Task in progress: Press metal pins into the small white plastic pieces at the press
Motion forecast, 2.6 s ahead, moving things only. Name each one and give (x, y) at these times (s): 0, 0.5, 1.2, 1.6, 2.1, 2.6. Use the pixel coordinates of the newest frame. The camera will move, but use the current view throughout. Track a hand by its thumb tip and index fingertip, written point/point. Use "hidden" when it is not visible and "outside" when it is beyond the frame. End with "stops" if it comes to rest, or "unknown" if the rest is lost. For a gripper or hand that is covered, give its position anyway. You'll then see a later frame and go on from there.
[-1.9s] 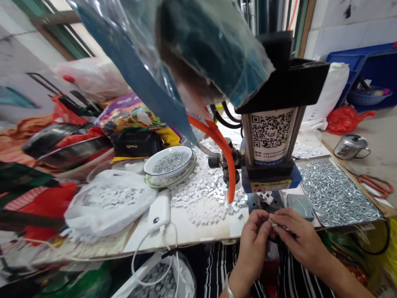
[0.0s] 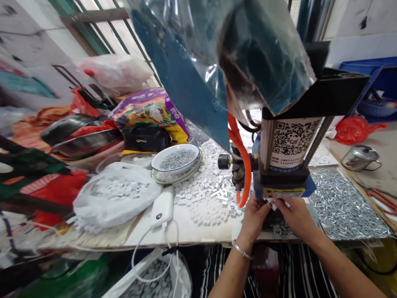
left hand: (275, 202)/(270, 196) (273, 204)/(271, 198) (272, 202)/(272, 200) (271, 203)/(268, 198) (265, 212)/(265, 208) (264, 208)/(269, 208)
right hand: (275, 199)/(269, 198) (276, 204)/(266, 200) (307, 231)/(303, 221) (310, 232)/(304, 223) (333, 216)/(329, 209) (329, 209)/(328, 206)

